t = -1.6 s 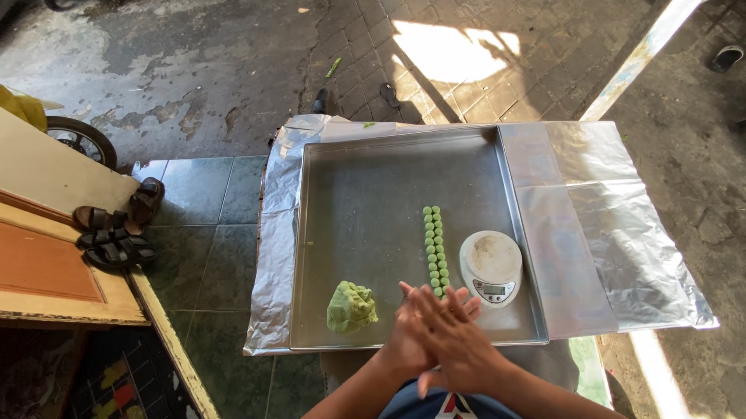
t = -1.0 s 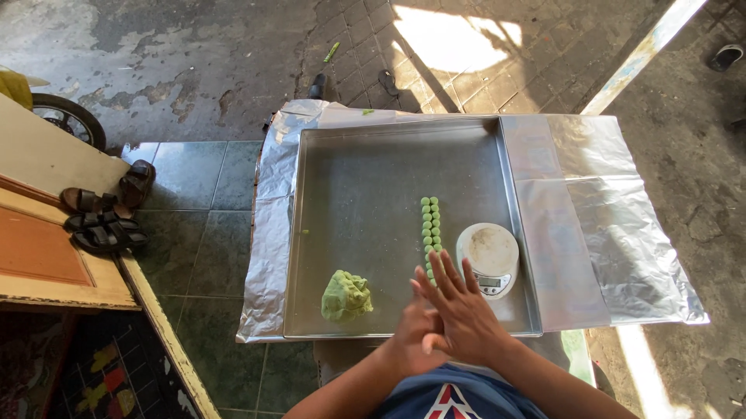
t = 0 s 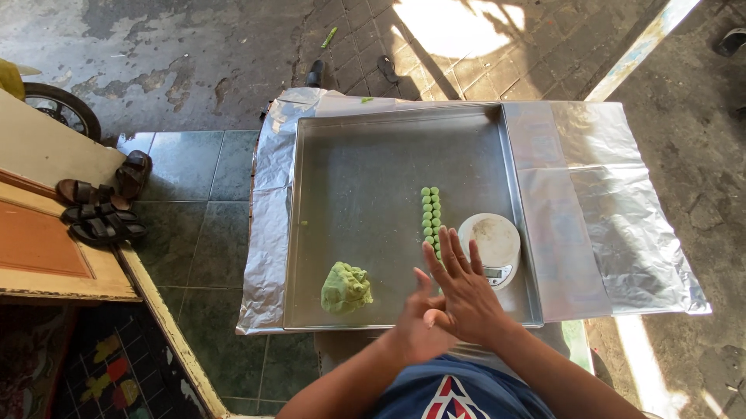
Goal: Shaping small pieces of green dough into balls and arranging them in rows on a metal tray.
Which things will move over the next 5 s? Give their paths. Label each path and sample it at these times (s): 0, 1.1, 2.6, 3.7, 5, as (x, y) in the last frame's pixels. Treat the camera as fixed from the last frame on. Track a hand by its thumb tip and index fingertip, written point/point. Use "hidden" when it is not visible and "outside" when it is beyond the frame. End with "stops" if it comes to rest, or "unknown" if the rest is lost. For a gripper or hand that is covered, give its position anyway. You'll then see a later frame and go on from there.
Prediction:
left hand: (421, 272)/(482, 279) (436, 281)/(486, 290) (450, 312)/(474, 292) (401, 238)/(471, 235) (398, 261)/(459, 259)
right hand: (425, 326)/(422, 252) (415, 346)/(410, 268) (418, 347)/(408, 264) (399, 348)/(386, 254) (421, 349)/(414, 273)

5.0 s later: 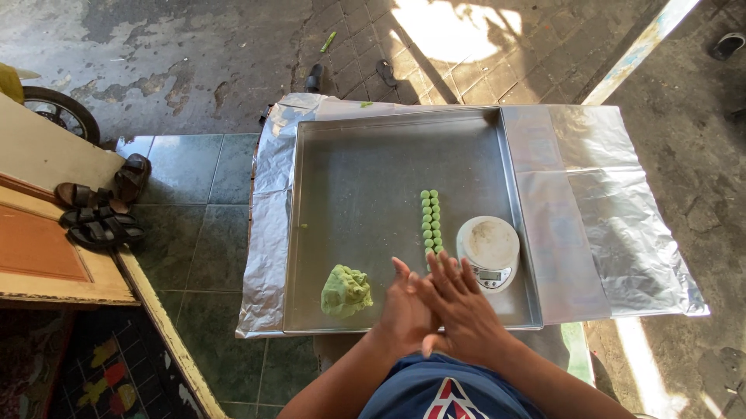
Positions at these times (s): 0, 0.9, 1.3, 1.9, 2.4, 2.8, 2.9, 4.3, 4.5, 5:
left hand: (396, 262)/(458, 261) (401, 265)/(472, 269) (437, 303)/(471, 280) (412, 297)/(469, 270) (423, 287)/(470, 273) (438, 315)/(456, 265) (409, 268)/(472, 269) (399, 247)/(468, 244) (392, 238)/(459, 234) (380, 232)/(448, 224)
right hand: (420, 351)/(412, 275) (410, 399)/(383, 311) (405, 380)/(381, 291) (414, 388)/(390, 297) (412, 387)/(387, 300) (412, 363)/(391, 272) (408, 386)/(383, 300) (424, 316)/(412, 229) (489, 270)/(460, 212) (431, 315)/(425, 268)

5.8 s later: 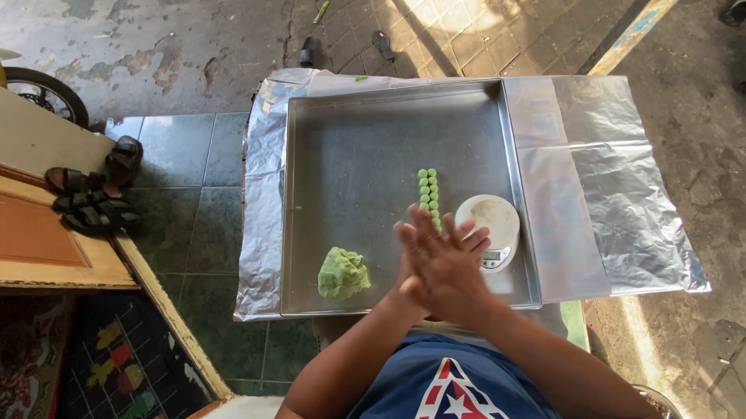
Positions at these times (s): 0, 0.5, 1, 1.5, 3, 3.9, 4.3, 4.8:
small green dough ball: hidden hidden (416, 273) (429, 266) hidden (431, 266) stops
left hand: (395, 223)/(458, 220) (402, 236)/(459, 236) (416, 267)/(419, 255) (427, 279)/(423, 256) (433, 271)/(433, 266) (366, 279)/(354, 256) (357, 262)/(349, 262) (359, 268)/(355, 269)
right hand: (404, 292)/(402, 230) (390, 337)/(379, 252) (496, 271)/(508, 209) (488, 287)/(504, 247) (482, 283)/(491, 256) (480, 283)/(489, 257) (477, 283)/(486, 259) (380, 273)/(376, 255)

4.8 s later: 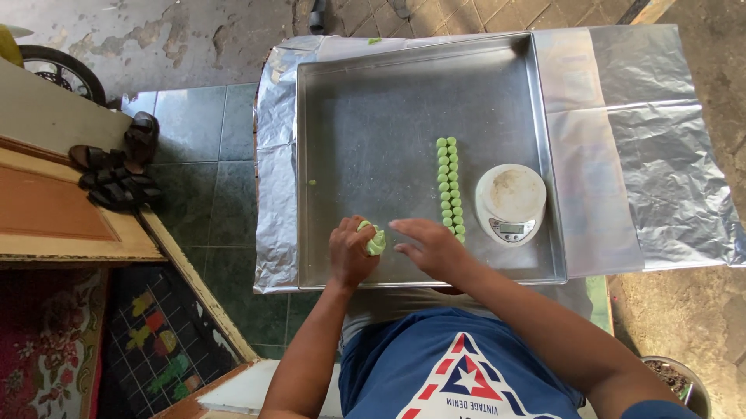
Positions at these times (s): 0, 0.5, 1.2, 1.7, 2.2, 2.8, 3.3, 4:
large green dough lump: (366, 239) (370, 237) (367, 233) (369, 234) (368, 232) (350, 237) (343, 241) (344, 234)
small green dough piece: hidden hidden hidden (387, 244) (440, 254) (464, 253) (451, 258) (458, 265)
left hand: (374, 242)/(370, 243) (382, 237)/(374, 238) (379, 238)/(372, 234) (376, 237)/(374, 235) (375, 235)/(370, 233) (365, 230)/(351, 225) (355, 237)/(337, 224) (334, 221)/(327, 202)
right hand: (396, 247)/(391, 229) (386, 246)/(386, 239) (377, 241)/(376, 230) (393, 249)/(389, 241) (433, 269)/(433, 246) (475, 241)/(464, 270) (453, 256)/(442, 252) (457, 252)/(453, 270)

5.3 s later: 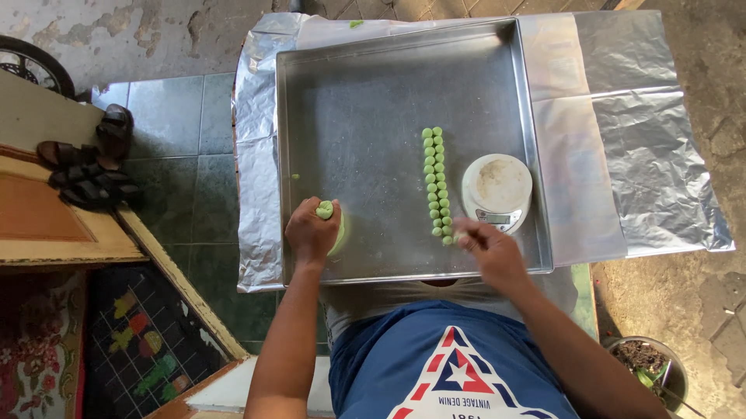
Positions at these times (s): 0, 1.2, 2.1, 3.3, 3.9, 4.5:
small green dough piece: (458, 236) (495, 187) (496, 186) hidden hidden hidden
left hand: (334, 204)/(323, 214) (335, 204)/(323, 210) (353, 206)/(307, 177) (417, 226)/(451, 201) (390, 195)/(465, 186) (422, 236)/(461, 212)
right hand: (460, 234)/(456, 224) (543, 191)/(533, 182) (493, 191)/(502, 184) (392, 308)/(371, 231) (408, 339)/(389, 247) (423, 287)/(415, 201)

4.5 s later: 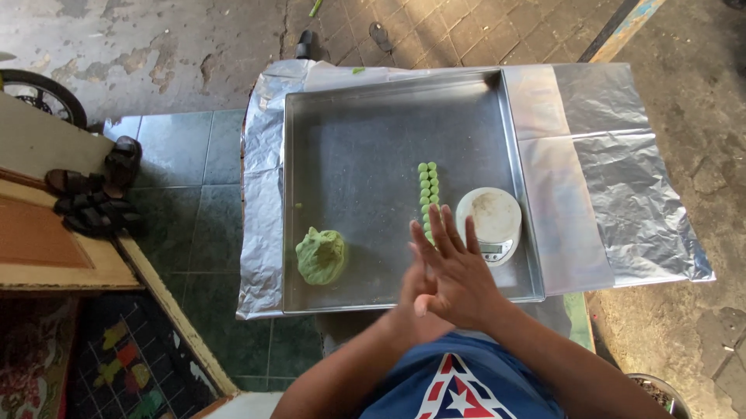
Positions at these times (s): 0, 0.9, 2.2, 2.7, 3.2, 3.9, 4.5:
left hand: (415, 262)/(452, 240) (391, 233)/(467, 240) (396, 236)/(466, 234) (395, 239)/(460, 234) (446, 277)/(473, 245) (424, 257)/(491, 266) (440, 297)/(467, 259)
right hand: (416, 309)/(408, 228) (424, 329)/(410, 246) (407, 361)/(385, 279) (414, 363)/(389, 276) (411, 357)/(391, 273) (419, 324)/(420, 234) (401, 371)/(376, 278)

